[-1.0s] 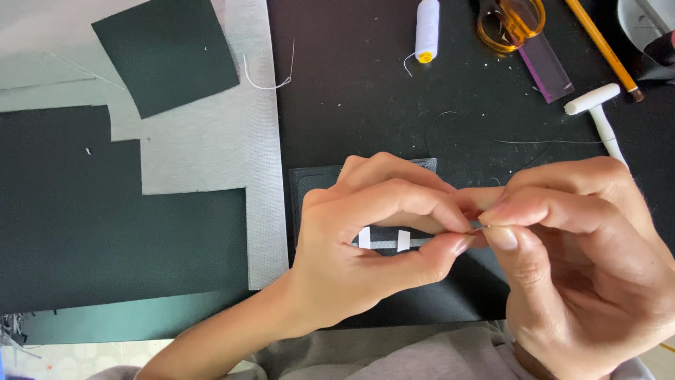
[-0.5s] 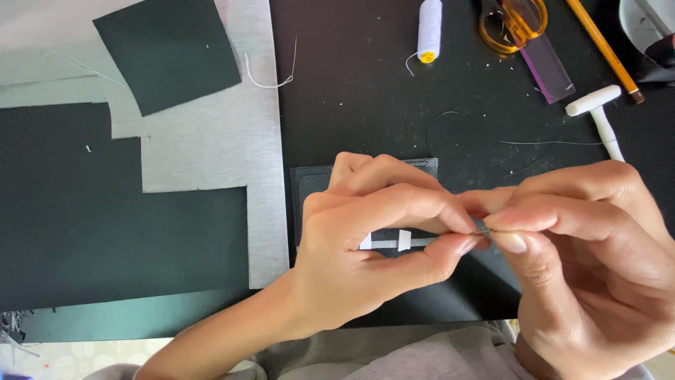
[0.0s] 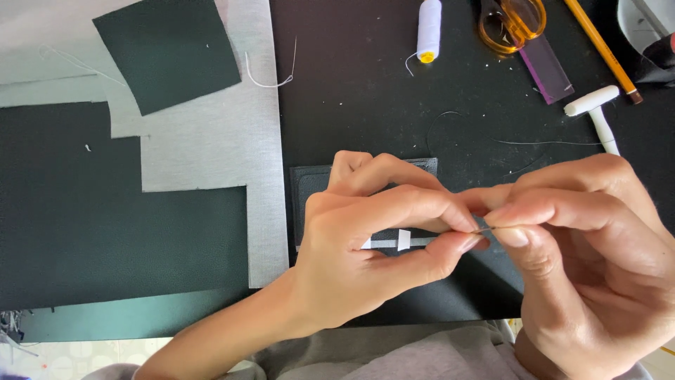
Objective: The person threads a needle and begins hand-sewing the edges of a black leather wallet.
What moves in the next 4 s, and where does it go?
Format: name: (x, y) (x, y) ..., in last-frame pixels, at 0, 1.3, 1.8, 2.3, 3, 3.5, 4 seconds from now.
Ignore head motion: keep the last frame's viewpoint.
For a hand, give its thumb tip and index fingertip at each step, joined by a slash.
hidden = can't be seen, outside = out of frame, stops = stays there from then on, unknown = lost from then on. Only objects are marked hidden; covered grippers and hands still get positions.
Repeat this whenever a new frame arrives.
sewing needle: (482, 230) (487, 229) (490, 232) (491, 231) (466, 198) (447, 173) (455, 171)
thin black thread: (491, 228) (499, 227) (503, 230) (503, 229) hidden hidden (468, 188)
left hand: (470, 230)/(468, 238) (472, 228)/(468, 230) (468, 227)/(472, 239) (472, 229)/(472, 231) (433, 194)/(439, 217) (411, 168)/(423, 192) (421, 156)/(428, 180)
right hand: (509, 216)/(501, 218) (505, 210)/(500, 214) (515, 214)/(504, 216) (508, 214)/(503, 216) (581, 159)/(555, 165) unknown

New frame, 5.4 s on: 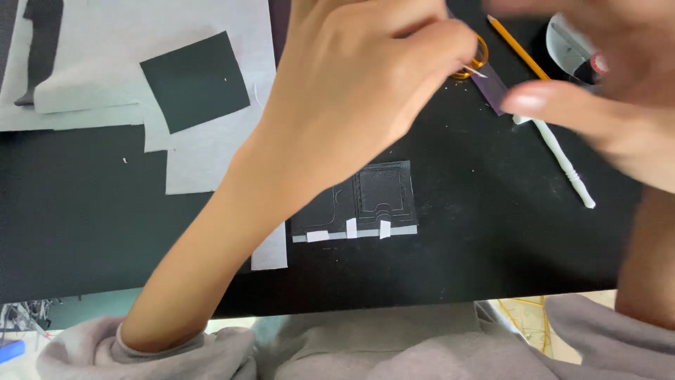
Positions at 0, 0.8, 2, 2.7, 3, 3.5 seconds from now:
sewing needle: (475, 72) (443, 87) (423, 115) (437, 120) (435, 127) (432, 133)
thin black thread: hidden hidden (465, 167) (447, 171) (444, 168) (446, 173)
left hand: (440, 36)/(439, 63) (419, 47)/(400, 85) (414, 101)/(412, 104) (399, 197)/(387, 167) (399, 199)/(394, 167) (403, 200)/(401, 165)
right hand: (509, 95)/(513, 19) (454, 94)/(431, 41) (426, 121)/(427, 117) (447, 126)/(442, 118) (446, 132)/(441, 124) (443, 135)/(437, 134)

